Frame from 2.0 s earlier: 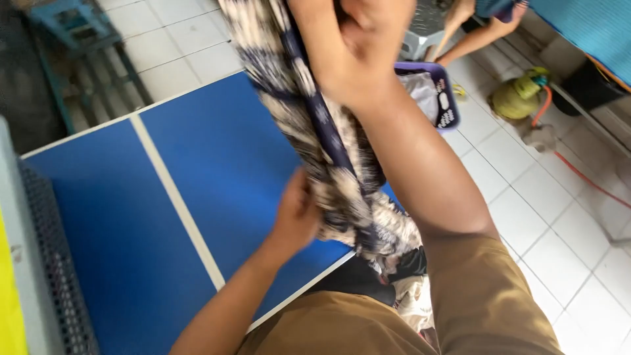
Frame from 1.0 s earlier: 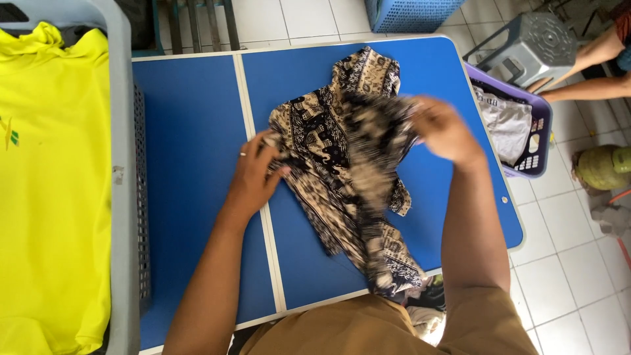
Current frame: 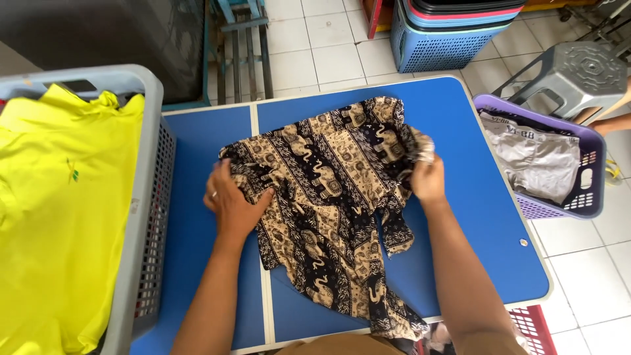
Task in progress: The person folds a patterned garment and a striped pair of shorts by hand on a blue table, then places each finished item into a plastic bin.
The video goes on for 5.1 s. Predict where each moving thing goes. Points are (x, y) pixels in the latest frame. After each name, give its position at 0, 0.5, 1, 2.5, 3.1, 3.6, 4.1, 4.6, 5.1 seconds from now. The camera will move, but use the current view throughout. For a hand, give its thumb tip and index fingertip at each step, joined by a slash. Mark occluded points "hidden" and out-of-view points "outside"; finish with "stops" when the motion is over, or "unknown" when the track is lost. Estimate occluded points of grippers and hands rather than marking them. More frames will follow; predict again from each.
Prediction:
navy and beige elephant-print pants: (325, 202) (338, 192) (330, 206) (322, 198) (326, 196) (330, 198) (329, 199) (333, 192) (337, 184)
left hand: (273, 192)/(227, 160) (232, 187)/(220, 178) (208, 172)/(223, 174) (188, 182)/(179, 185) (199, 174)/(179, 182) (280, 197)/(251, 176) (267, 253)/(239, 183) (270, 207)/(244, 174) (281, 219)/(254, 169)
right hand: (426, 150)/(411, 160) (483, 160)/(492, 127) (532, 155)/(524, 145) (523, 180)/(529, 168) (525, 212)/(525, 207) (432, 164)/(453, 149) (416, 181)/(460, 148) (412, 155)/(446, 133) (389, 165)/(420, 136)

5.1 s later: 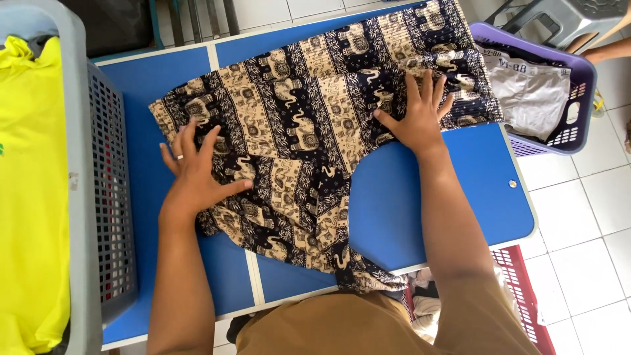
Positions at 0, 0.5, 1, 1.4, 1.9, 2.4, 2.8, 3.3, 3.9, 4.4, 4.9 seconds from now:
navy and beige elephant-print pants: (315, 138) (312, 137) (301, 139) (307, 145) (315, 147) (316, 146) (318, 146) (327, 146) (336, 148) (321, 139) (324, 136)
left hand: (255, 183)/(217, 127) (253, 167)/(222, 127) (244, 163)/(212, 126) (240, 163)/(208, 129) (238, 171)/(202, 126) (207, 141)/(195, 162) (221, 149)/(200, 127) (214, 149)/(195, 126) (213, 153)/(194, 130) (201, 171)/(195, 147) (194, 148)/(178, 129)
right hand: (372, 113)/(407, 76) (353, 128)/(374, 99) (346, 261)/(348, 241) (427, 195)/(427, 182) (494, 185)/(473, 183) (479, 156)/(486, 144) (490, 192)/(493, 184) (521, 152)/(524, 154) (559, 148)/(580, 147) (491, 103)/(514, 98) (514, 112)/(519, 117)

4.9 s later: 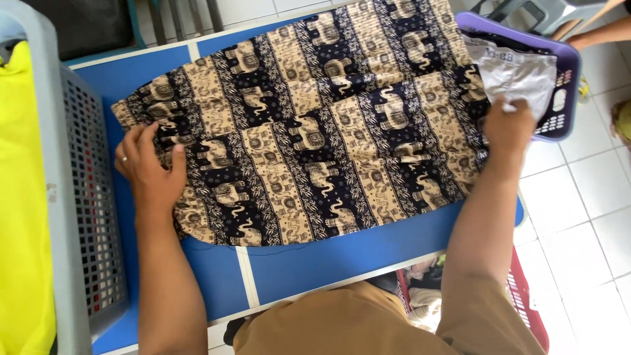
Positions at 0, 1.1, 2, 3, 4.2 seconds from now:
navy and beige elephant-print pants: (311, 128) (315, 124) (324, 130) (311, 136) (334, 148)
left hand: (177, 145)/(159, 127) (154, 213)/(129, 206) (231, 225)/(195, 193) (185, 263)/(189, 250) (133, 261)/(139, 261)
right hand: (501, 96)/(507, 101) (531, 129)/(533, 124) (431, 103)/(460, 76) (502, 184)/(506, 154) (598, 199)/(627, 194)

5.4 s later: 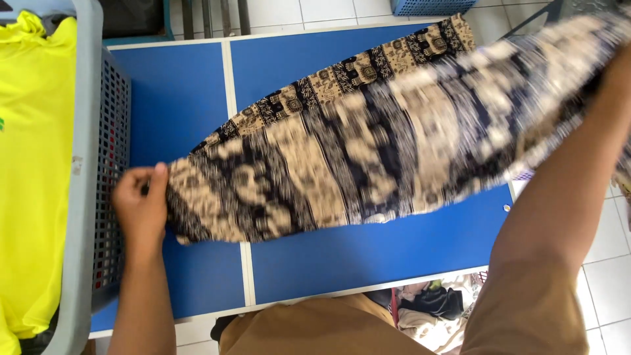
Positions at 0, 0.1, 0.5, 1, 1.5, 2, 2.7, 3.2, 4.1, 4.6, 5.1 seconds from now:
navy and beige elephant-print pants: (365, 143) (353, 137) (340, 136) (341, 138) (344, 139) (343, 138) (343, 140) (351, 136) (351, 142) (349, 132) (357, 133)
left hand: (162, 167)/(160, 173) (158, 149)/(154, 159) (185, 169)/(171, 160) (184, 171)/(180, 156) (164, 167)/(171, 168) (177, 168)/(173, 156) (183, 172)/(179, 152) (166, 164)/(171, 154) (184, 172)/(168, 145) (181, 172)/(137, 141) (269, 208)/(272, 176)

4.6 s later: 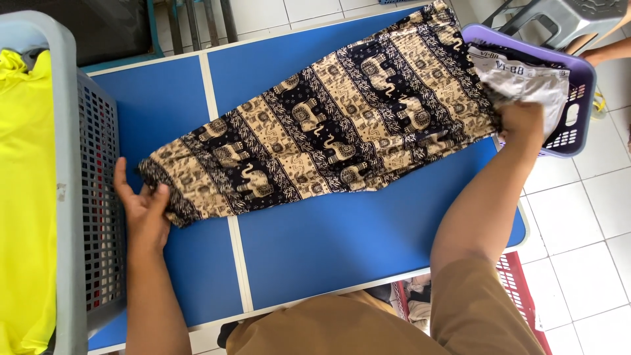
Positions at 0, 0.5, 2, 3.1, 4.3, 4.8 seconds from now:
navy and beige elephant-print pants: (330, 128) (336, 128) (338, 147) (323, 116) (323, 159) (328, 145)
left hand: (166, 186)/(120, 161) (255, 213)/(253, 181) (240, 180)/(208, 149) (305, 177)/(302, 153) (228, 172)/(229, 167) (196, 135)/(172, 122)
right hand: (507, 113)/(505, 114) (426, 76)/(439, 49) (423, 78)/(454, 56) (472, 98)/(492, 96) (482, 88)/(495, 80) (503, 72)/(504, 69)

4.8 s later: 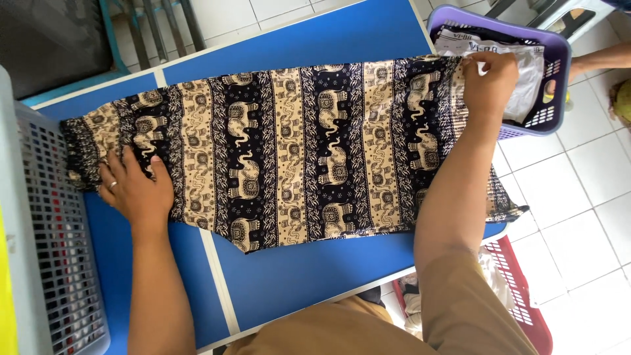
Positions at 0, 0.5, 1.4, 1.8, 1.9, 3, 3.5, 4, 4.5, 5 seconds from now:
navy and beige elephant-print pants: (296, 153) (290, 153) (287, 156) (281, 158) (288, 157) (273, 171) (278, 176) (290, 173) (264, 191) (223, 198)
left hand: (155, 159)/(128, 148) (156, 159)/(128, 147) (137, 168)/(111, 153) (149, 171)/(123, 156) (161, 174)/(132, 160) (178, 218)/(147, 192) (135, 215)/(96, 201) (165, 234)/(117, 240) (45, 255)/(79, 224) outside
right hand: (468, 58)/(468, 55) (462, 54)/(483, 35) (423, 94)/(453, 61) (377, 148)/(414, 125) (382, 146)/(418, 114) (424, 179)/(463, 146) (439, 174)/(478, 146) (440, 175)/(478, 147) (445, 169)/(481, 146) (319, 185)/(339, 140)

